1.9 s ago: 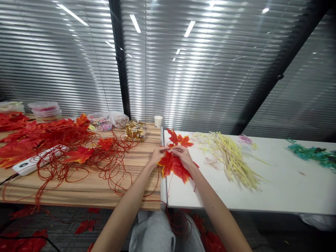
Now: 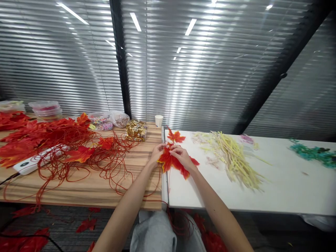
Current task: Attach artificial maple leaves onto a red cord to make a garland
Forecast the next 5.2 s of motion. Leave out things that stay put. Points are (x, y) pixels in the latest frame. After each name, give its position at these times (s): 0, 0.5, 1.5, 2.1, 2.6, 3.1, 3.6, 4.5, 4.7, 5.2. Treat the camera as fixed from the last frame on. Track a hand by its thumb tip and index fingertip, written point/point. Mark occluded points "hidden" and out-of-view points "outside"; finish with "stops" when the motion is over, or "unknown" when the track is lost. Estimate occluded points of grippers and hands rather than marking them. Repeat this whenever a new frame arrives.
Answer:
red maple leaf sprig: (167, 155) (168, 155) (168, 155) (167, 154) (167, 154) (168, 153) (169, 153) (172, 150) (176, 147) (176, 148)
long red cord: (169, 183) (169, 183) (169, 183) (169, 182) (169, 182) (169, 178) (169, 176) (170, 176) (170, 170) (167, 169)
left hand: (169, 149)/(168, 147) (168, 149)/(168, 147) (169, 149)/(168, 148) (168, 149)/(168, 148) (161, 141)/(165, 145) (155, 135)/(154, 133) (171, 180)/(171, 175) (189, 177)/(184, 177) (185, 157)/(182, 159) (175, 152)/(173, 154)
right hand: (171, 152)/(171, 156) (172, 151)/(171, 154) (172, 150)/(171, 153) (172, 151)/(171, 152) (172, 150)/(172, 153) (173, 150)/(172, 153) (173, 149)/(172, 152) (179, 145)/(176, 145) (185, 142)/(181, 142) (190, 142)/(185, 142)

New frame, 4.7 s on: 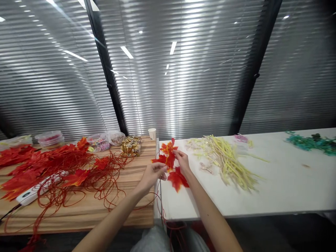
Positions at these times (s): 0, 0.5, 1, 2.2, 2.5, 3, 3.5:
left hand: (169, 167)/(168, 170) (164, 164)/(164, 165) (164, 166)/(165, 169) (160, 163)/(161, 166) (158, 161)/(160, 164) stops
right hand: (174, 151)/(172, 152) (180, 151)/(176, 152) (180, 151)/(178, 152) (159, 166)/(155, 161) (159, 165)/(156, 163) (158, 167)/(157, 165) (159, 164)/(157, 164)

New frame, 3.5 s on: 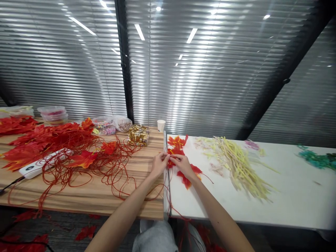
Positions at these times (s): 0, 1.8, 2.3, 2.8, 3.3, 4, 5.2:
red-orange maple leaf sprig: (91, 156) (84, 139) (95, 121) (162, 150) (165, 156) (169, 160) (170, 160)
long red cord: (169, 178) (170, 179) (169, 179) (169, 177) (168, 182) (169, 186) (170, 186)
left hand: (169, 156)/(170, 157) (93, 138)/(91, 139) (96, 116)/(98, 121) (161, 146)/(161, 146) (163, 155)/(165, 153) (166, 159)/(170, 155) (165, 160)/(171, 156)

